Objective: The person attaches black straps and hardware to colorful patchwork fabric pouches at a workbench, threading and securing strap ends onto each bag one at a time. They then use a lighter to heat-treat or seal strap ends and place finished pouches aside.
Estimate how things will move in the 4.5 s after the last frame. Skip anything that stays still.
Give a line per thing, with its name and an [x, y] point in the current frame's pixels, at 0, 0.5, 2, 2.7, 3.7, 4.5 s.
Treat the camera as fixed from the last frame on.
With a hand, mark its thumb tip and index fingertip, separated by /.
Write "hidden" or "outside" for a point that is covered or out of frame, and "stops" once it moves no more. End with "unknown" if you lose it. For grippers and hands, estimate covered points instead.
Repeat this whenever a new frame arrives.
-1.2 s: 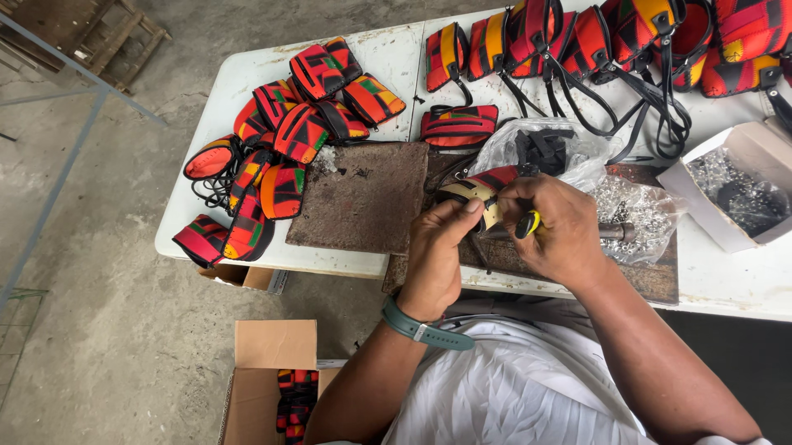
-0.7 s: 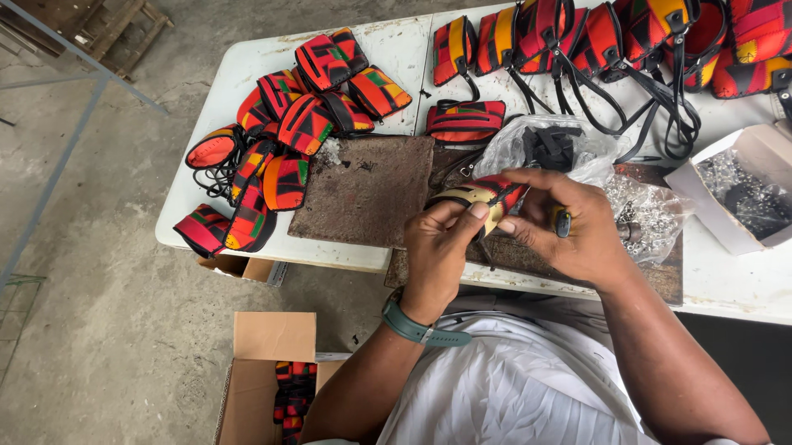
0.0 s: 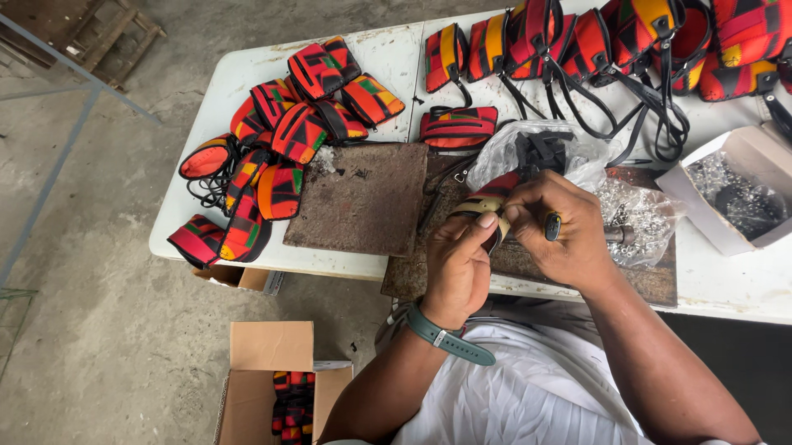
red patchwork pouch with cream panel: [488, 201] [507, 192] [496, 188] [494, 187] [485, 186] [493, 192]
yellow lighter: [552, 227] [591, 208] [545, 224] [544, 226] [538, 225] [570, 220]
left hand: [487, 222]/[488, 221] [497, 208]/[495, 196] [501, 211]/[495, 228] [502, 211]/[496, 227] [500, 214]/[493, 224] [492, 212]/[482, 229]
right hand: [513, 213]/[515, 209] [565, 212]/[578, 191] [520, 226]/[555, 197] [522, 230]/[551, 200] [516, 230]/[545, 195] [527, 227]/[568, 173]

